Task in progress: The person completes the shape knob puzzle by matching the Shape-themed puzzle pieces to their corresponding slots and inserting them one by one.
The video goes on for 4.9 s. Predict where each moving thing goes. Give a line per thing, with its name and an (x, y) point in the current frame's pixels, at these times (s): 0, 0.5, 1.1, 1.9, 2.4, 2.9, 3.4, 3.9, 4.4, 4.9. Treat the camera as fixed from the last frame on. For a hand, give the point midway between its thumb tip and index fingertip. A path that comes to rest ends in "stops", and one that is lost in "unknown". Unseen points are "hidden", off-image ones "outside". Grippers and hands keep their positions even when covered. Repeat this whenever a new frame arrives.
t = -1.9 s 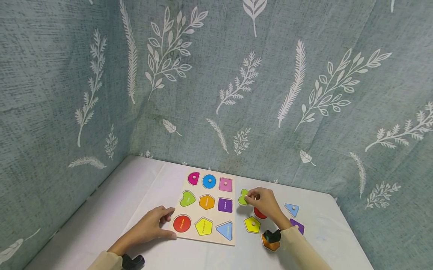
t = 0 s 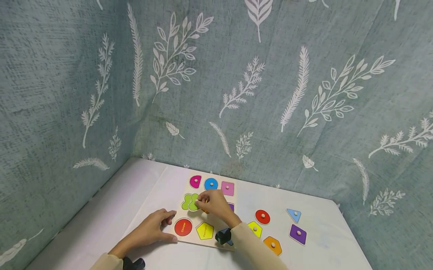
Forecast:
right hand: (191, 202) (186, 201) (183, 201) (184, 201) (190, 201) (213, 207) (239, 213) (255, 228) (266, 242) (267, 243)

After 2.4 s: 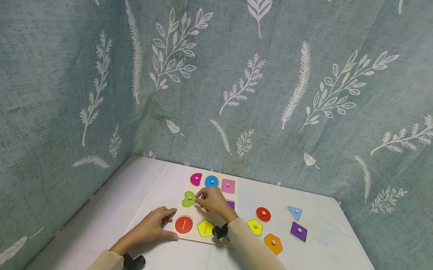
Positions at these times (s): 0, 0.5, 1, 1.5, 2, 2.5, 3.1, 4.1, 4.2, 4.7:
orange hexagon puzzle piece: (273, 243) (273, 243) (273, 243) (273, 243) (273, 243) (273, 242) (273, 242) (265, 233) (264, 233) (255, 226)
right hand: (190, 199) (214, 205) (240, 211) (255, 226) (266, 240) (268, 241) (266, 241) (259, 231) (258, 230) (250, 225)

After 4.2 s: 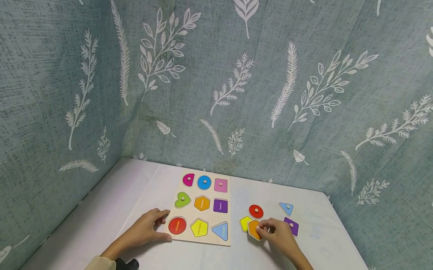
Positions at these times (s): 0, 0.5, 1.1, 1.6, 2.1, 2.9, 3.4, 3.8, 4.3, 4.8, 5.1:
orange hexagon puzzle piece: (256, 229) (248, 224) (239, 218) (231, 215) (222, 212) (208, 207) (202, 203) stops
right hand: (251, 228) (243, 223) (235, 217) (227, 214) (217, 211) (204, 206) (198, 203) (198, 202) (197, 202) (197, 203) (202, 201)

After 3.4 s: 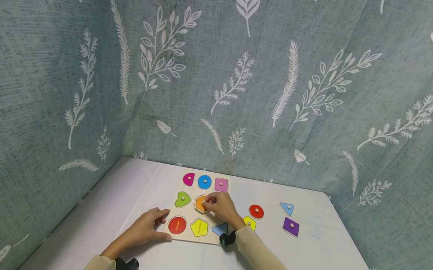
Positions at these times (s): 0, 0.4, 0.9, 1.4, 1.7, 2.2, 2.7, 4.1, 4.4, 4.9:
right hand: (198, 203) (198, 202) (197, 201) (197, 202) (202, 201) (223, 203) (248, 210) (290, 228) (288, 227) (286, 226)

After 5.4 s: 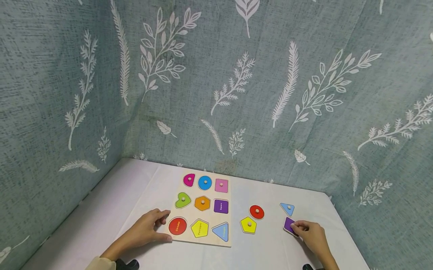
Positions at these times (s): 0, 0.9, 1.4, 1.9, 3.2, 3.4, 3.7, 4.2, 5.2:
purple square puzzle piece: (292, 226) (279, 221) (269, 216) (261, 213) (239, 208) (234, 208) (229, 207) (221, 205) (221, 206)
right hand: (286, 225) (273, 218) (264, 214) (257, 211) (233, 207) (229, 206) (223, 205) (216, 205) (216, 205)

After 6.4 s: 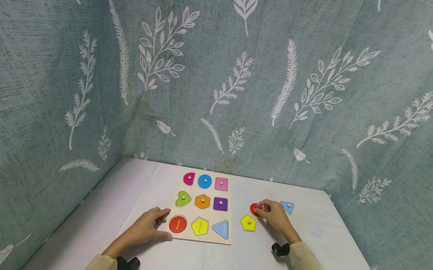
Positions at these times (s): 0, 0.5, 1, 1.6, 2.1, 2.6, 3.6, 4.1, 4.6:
red circle puzzle piece: (256, 210) (256, 210) (257, 210) (257, 208) (252, 208) (247, 208) (226, 207) (210, 210) (196, 216)
right hand: (250, 209) (253, 210) (251, 209) (252, 208) (248, 208) (242, 208) (222, 206) (206, 209) (192, 215)

